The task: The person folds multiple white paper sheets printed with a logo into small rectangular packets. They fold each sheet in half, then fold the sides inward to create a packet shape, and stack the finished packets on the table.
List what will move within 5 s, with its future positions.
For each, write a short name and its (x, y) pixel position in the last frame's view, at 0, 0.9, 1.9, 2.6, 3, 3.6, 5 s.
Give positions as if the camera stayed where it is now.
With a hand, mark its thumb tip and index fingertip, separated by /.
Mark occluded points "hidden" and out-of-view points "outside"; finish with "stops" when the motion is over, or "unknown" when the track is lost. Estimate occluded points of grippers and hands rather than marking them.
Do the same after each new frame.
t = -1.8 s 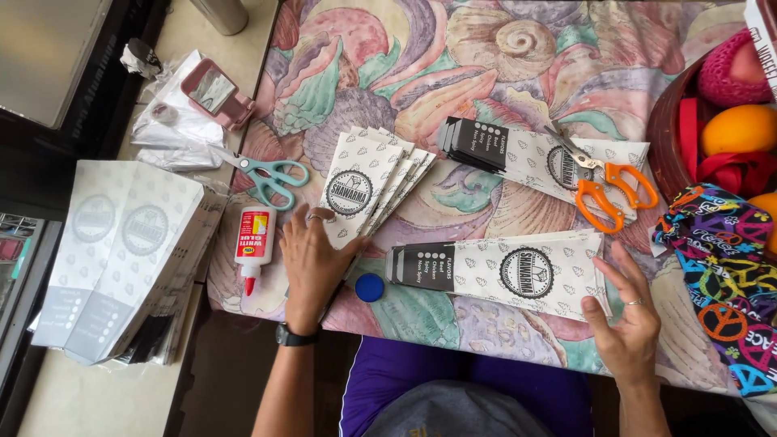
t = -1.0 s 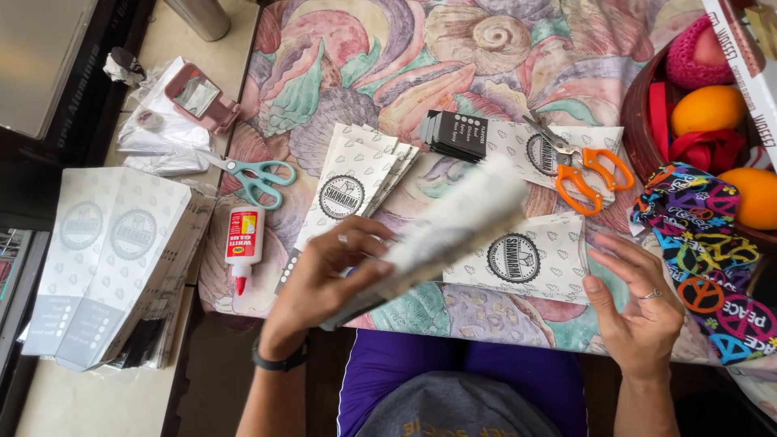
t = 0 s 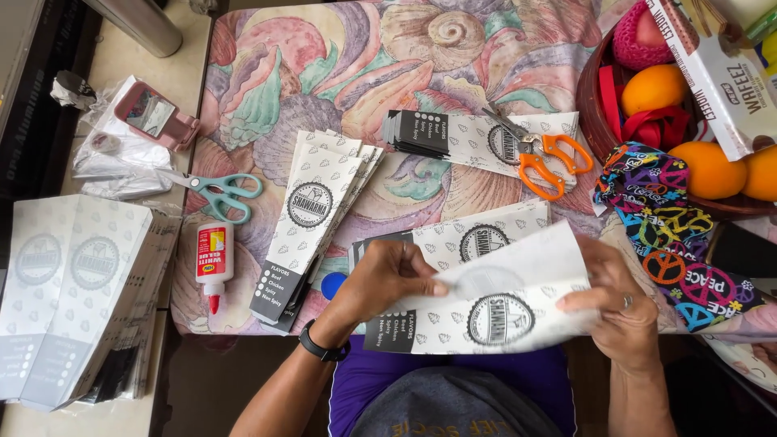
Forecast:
bunch of white logo-printed paper wrappers: (486, 313) (529, 346) (512, 309) (506, 301) (531, 387) (537, 346) (580, 378)
folded white logo-printed wrapper: hidden hidden hidden hidden (472, 254) (458, 238) hidden
left hand: (446, 290)/(428, 289) (453, 267)/(448, 263) (453, 304)/(455, 295) (449, 300)/(440, 295) (422, 235)/(417, 233) (440, 273)/(427, 270) (418, 242)/(428, 250)
right hand: (568, 310)/(564, 311) (610, 326)/(603, 308) (574, 285)/(582, 265) (567, 312)/(610, 263) (630, 367)/(617, 378) (625, 326)/(615, 313) (713, 356)/(658, 344)

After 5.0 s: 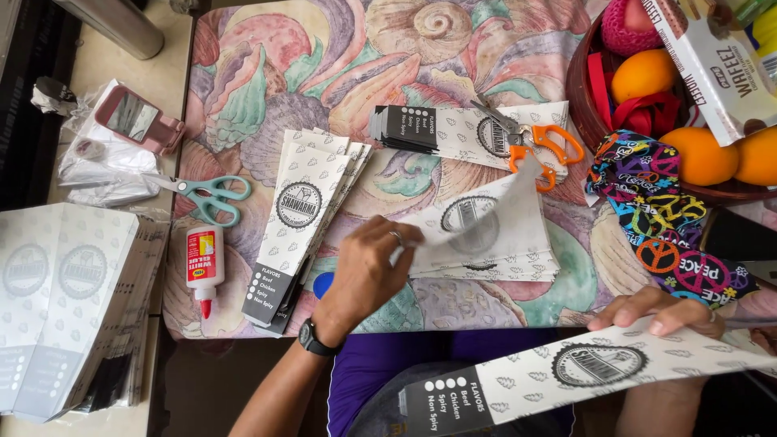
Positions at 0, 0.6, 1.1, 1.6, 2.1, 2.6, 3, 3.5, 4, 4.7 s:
bunch of white logo-printed paper wrappers: (577, 370) (503, 304) (509, 303) (582, 378) (499, 309) (507, 303) (515, 304) (519, 329) (530, 347) (577, 361)
folded white logo-printed wrapper: (461, 228) (452, 241) (452, 241) hidden hidden hidden hidden hidden hidden hidden
folded white logo-printed wrapper: hidden hidden hidden (465, 238) (448, 249) (448, 249) (448, 249) (448, 249) (448, 249) hidden
folded white logo-printed wrapper: hidden hidden hidden hidden hidden hidden hidden (514, 286) (501, 292) (451, 240)
left hand: (410, 239)/(420, 246) (449, 308)/(445, 304) (447, 314)/(437, 310) (400, 240)/(410, 242) (446, 309)/(442, 296) (456, 315)/(442, 316) (446, 309)/(435, 302) (453, 312)/(433, 306) (447, 309)/(431, 302) (443, 275)/(437, 249)
right hand: (709, 345)/(654, 334) (566, 295)/(581, 272) (567, 317)/(581, 282) (702, 350)/(658, 345) (561, 304)/(569, 279) (569, 311)/(602, 276) (580, 338)/(598, 324) (613, 323)/(604, 316) (640, 341)/(614, 335) (768, 356)/(760, 308)

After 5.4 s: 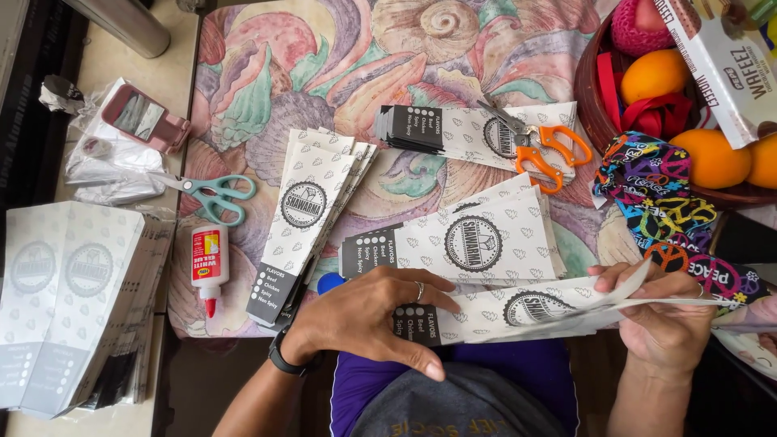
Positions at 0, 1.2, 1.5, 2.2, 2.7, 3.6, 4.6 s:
bunch of white logo-printed paper wrappers: (522, 312) (633, 272) (634, 273) (590, 223) (533, 239) (570, 225) (570, 225)
folded white logo-printed wrapper: (453, 246) (458, 232) (462, 232) (465, 247) (451, 251) (462, 243) (463, 248)
left hand: (436, 375)/(459, 313) (461, 297)/(463, 200) (468, 293)/(471, 201) (465, 269)/(462, 219) (460, 284)/(450, 213) (430, 267)/(431, 254) (431, 305)/(431, 281)
right hand: (626, 308)/(638, 298) (739, 297)/(776, 257) (739, 298)/outside (669, 273)/(681, 234) (590, 272)/(600, 243) (465, 296)/(454, 281) (531, 305)/(536, 282)

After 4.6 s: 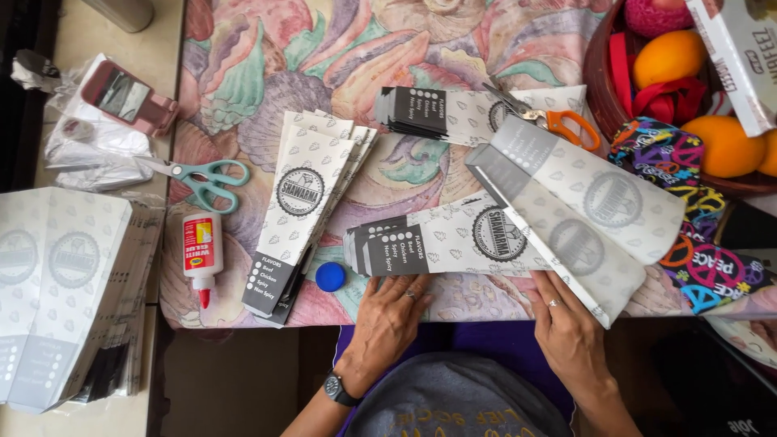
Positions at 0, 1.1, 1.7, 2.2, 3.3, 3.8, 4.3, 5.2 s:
bunch of white logo-printed paper wrappers: (573, 212) (573, 212) (573, 212) (577, 215) (513, 246) (526, 290) (573, 355) (513, 293)
folded white logo-printed wrapper: hidden hidden hidden hidden hidden (492, 219) (478, 226) (468, 231)
left hand: (430, 295)/(429, 270) (449, 247)/(435, 202) (446, 254)/(432, 208) (453, 235)/(438, 202) (462, 240)/(452, 228) (444, 211)/(432, 208) (418, 229)/(408, 249) (459, 300)/(443, 297)
right hand: (531, 293)/(536, 271) (477, 274)/(474, 246) (470, 268)/(469, 238) (525, 260)/(529, 252) (504, 242)/(512, 216) (541, 299)/(540, 303) (599, 367)/(595, 366) (535, 278)/(512, 281)

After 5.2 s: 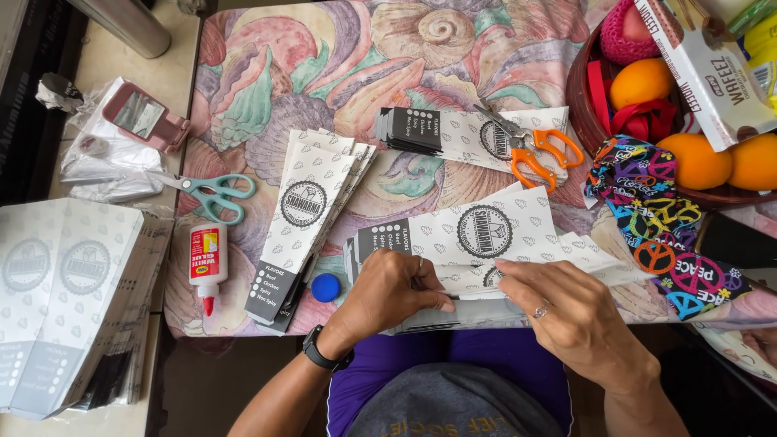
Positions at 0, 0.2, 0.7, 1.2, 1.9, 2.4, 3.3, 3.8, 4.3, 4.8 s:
bunch of white logo-printed paper wrappers: (504, 291) (499, 292) (523, 302) (585, 371) (534, 307) (495, 298) (598, 354) (492, 296) (487, 302) (644, 265)
folded white logo-printed wrapper: hidden hidden (486, 258) (463, 232) (459, 228) (457, 230) hidden hidden hidden hidden
left hand: (455, 305)/(439, 302) (461, 314)/(439, 306) (445, 269)/(438, 266) (407, 209)/(403, 211) (434, 265)/(430, 254) (450, 292)/(445, 291) (399, 236)/(407, 235) (454, 297)/(450, 294) (459, 318)/(438, 302) (405, 240)/(415, 232)
right hand: (526, 281)/(504, 283) (522, 283)/(510, 284) (538, 320)/(549, 329) outside/(626, 410) (554, 299)/(550, 307) (511, 278)/(508, 278) (610, 367)/(604, 369) (542, 272)/(513, 285) (526, 282)/(530, 288) (737, 312)/(721, 289)

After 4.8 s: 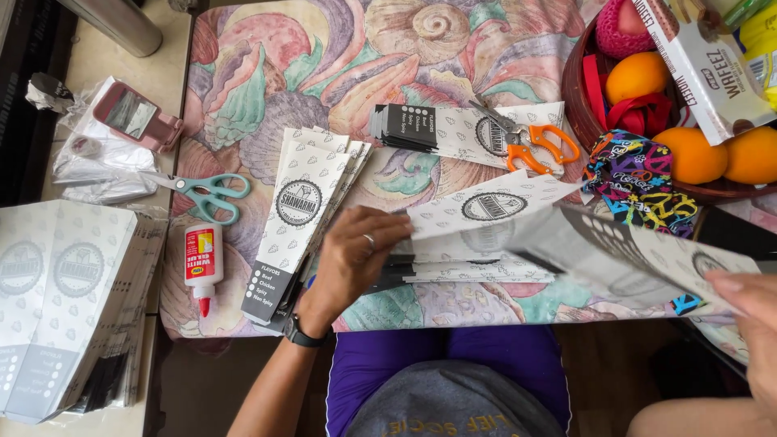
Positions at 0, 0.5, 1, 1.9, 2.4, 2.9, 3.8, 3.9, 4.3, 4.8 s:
bunch of white logo-printed paper wrappers: (643, 261) (472, 228) (459, 242) (460, 242) (458, 238) (458, 238) (458, 245) stops
second bunch of white logo-printed paper wrappers: (293, 216) (293, 216) (293, 216) (293, 216) (293, 216) (293, 216) (293, 216) (293, 216) (293, 216) (299, 189)
left hand: (403, 238)/(413, 230) (340, 204)/(351, 213) (398, 288)/(419, 200) (418, 281)/(424, 219) (429, 251)/(426, 210) (429, 256)/(425, 216) (403, 253)/(358, 215) (405, 255)/(363, 216) (316, 234)/(294, 223) (261, 220)/(262, 223)
right hand: (737, 307)/(720, 284) (483, 240)/(464, 250) (494, 295)/(431, 199) (506, 276)/(444, 202) (448, 252)/(441, 209) (441, 254)/(432, 212) (527, 249)/(549, 209) (521, 253)/(549, 208) (473, 272)/(467, 227) (508, 247)/(504, 207)

